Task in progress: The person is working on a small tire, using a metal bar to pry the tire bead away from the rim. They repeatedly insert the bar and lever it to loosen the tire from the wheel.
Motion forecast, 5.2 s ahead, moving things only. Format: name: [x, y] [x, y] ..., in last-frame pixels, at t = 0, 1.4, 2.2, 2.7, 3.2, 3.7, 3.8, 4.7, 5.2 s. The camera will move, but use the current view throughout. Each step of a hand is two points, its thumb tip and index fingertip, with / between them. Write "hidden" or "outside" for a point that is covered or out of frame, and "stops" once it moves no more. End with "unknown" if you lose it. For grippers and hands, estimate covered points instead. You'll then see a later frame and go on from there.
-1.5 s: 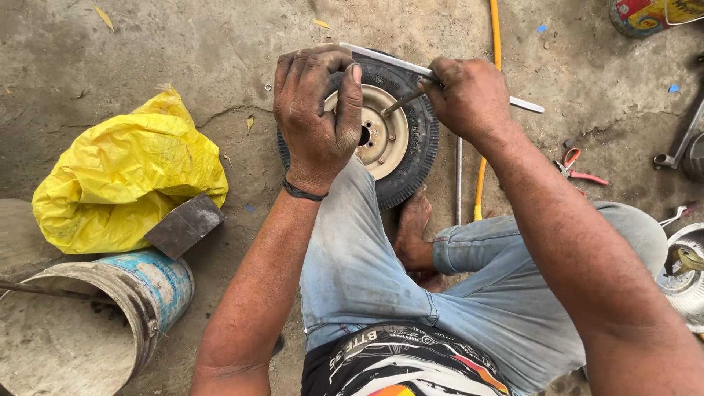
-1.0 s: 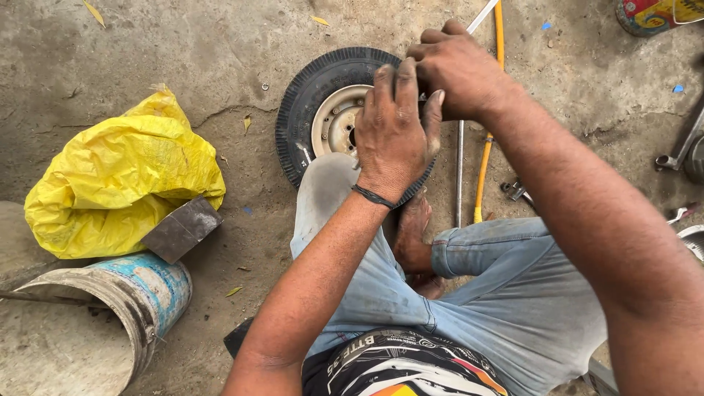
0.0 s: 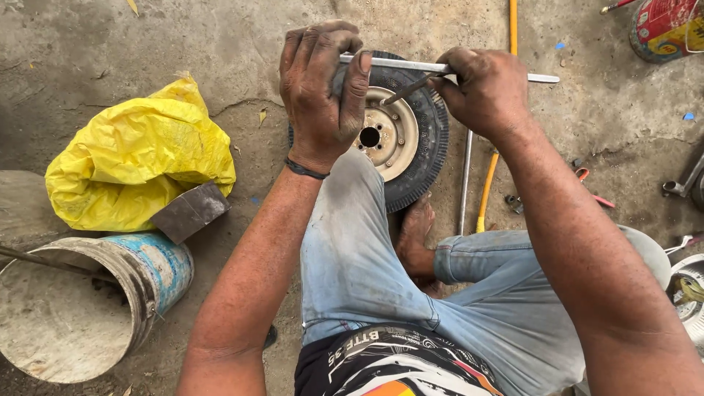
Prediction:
metal T-handle socket wrench: [438, 72] [431, 69] [458, 102] [366, 73] [393, 87] [388, 93] [372, 107] [352, 110] [372, 115]
right hand: [431, 81]/[447, 73] [440, 102]/[464, 108] [457, 105]/[472, 114] [374, 93]/[397, 76] [397, 108]/[425, 109] [385, 104]/[400, 105] [369, 118]/[384, 117] [339, 121]/[359, 103] [364, 120]/[404, 111]

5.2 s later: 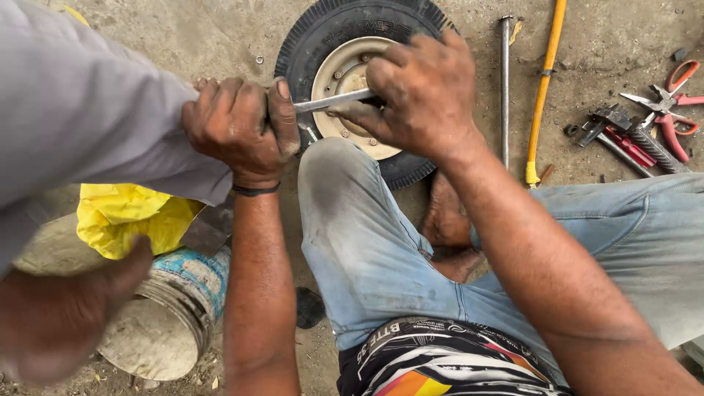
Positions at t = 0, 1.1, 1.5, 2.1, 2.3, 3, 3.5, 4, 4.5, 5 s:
metal T-handle socket wrench: [347, 100] [329, 131] [335, 136] [339, 136] [329, 154] [368, 169] [394, 127] [406, 142] [375, 134] [401, 261]
left hand: [288, 80]/[271, 107] [228, 161]/[218, 146] [341, 133]/[309, 136] [346, 137]/[314, 142] [295, 177]/[282, 164] [283, 192]/[279, 180] [393, 147]/[356, 129] [400, 163]/[366, 142] [386, 153]/[350, 154] [375, 300]/[348, 284]
right hand: [339, 108]/[388, 82] [331, 131]/[347, 119] [345, 143]/[338, 123] [345, 142]/[362, 126] [324, 154]/[335, 143] [369, 158]/[388, 147] [385, 165]/[386, 140] [394, 153]/[420, 140] [455, 170]/[489, 152] [442, 227]/[457, 226]

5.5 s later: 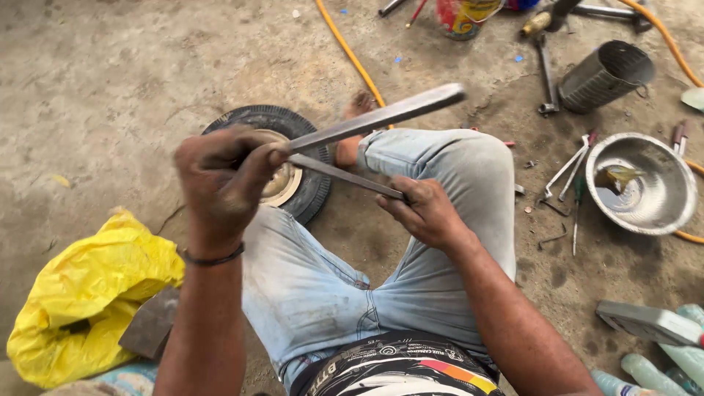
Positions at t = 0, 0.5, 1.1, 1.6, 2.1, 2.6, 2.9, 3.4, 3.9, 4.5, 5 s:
metal T-handle socket wrench: [303, 154] [453, 100] [443, 104] [541, 210] [485, 255] [485, 255] [485, 255] [485, 255] [485, 255] hidden hidden
small black tire on a beige rim: [264, 167] [240, 169] [251, 168] [279, 167] stops
yellow-orange air hose: [352, 57] [352, 57] [352, 57] [352, 57] [352, 57] [419, 170] [431, 187] stops
left hand: [281, 145]/[274, 151] [311, 176]/[300, 178] [335, 215]/[326, 217] [322, 240]/[314, 236] [315, 233]/[308, 228] [309, 245]/[302, 240] [303, 246]/[296, 241] [305, 241]/[299, 235] [272, 208]/[265, 204] [291, 208]/[277, 196] [312, 208]/[307, 194]
right hand: [377, 197]/[389, 196] [452, 90]/[430, 116] [430, 99]/[430, 127] [507, 245]/[501, 259] [463, 292]/[471, 289] [428, 218]/[435, 215] [422, 232]/[430, 223] [414, 245]/[417, 230] [412, 241]/[413, 238] [491, 167]/[492, 162] [325, 134]/[326, 127]

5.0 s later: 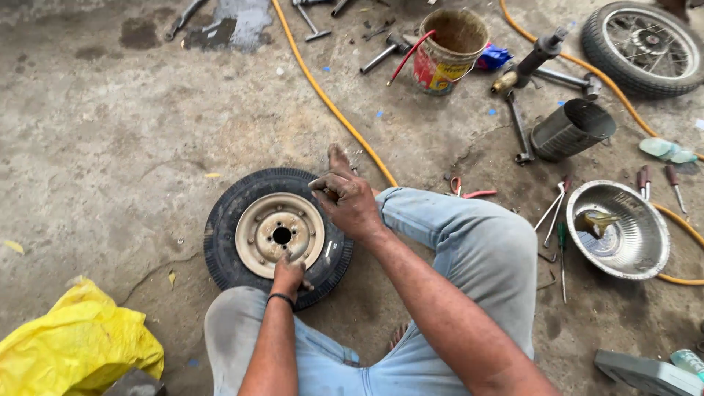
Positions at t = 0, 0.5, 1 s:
right hand: [321, 196]/[321, 189] [310, 262]/[308, 255] [313, 263]/[311, 251]

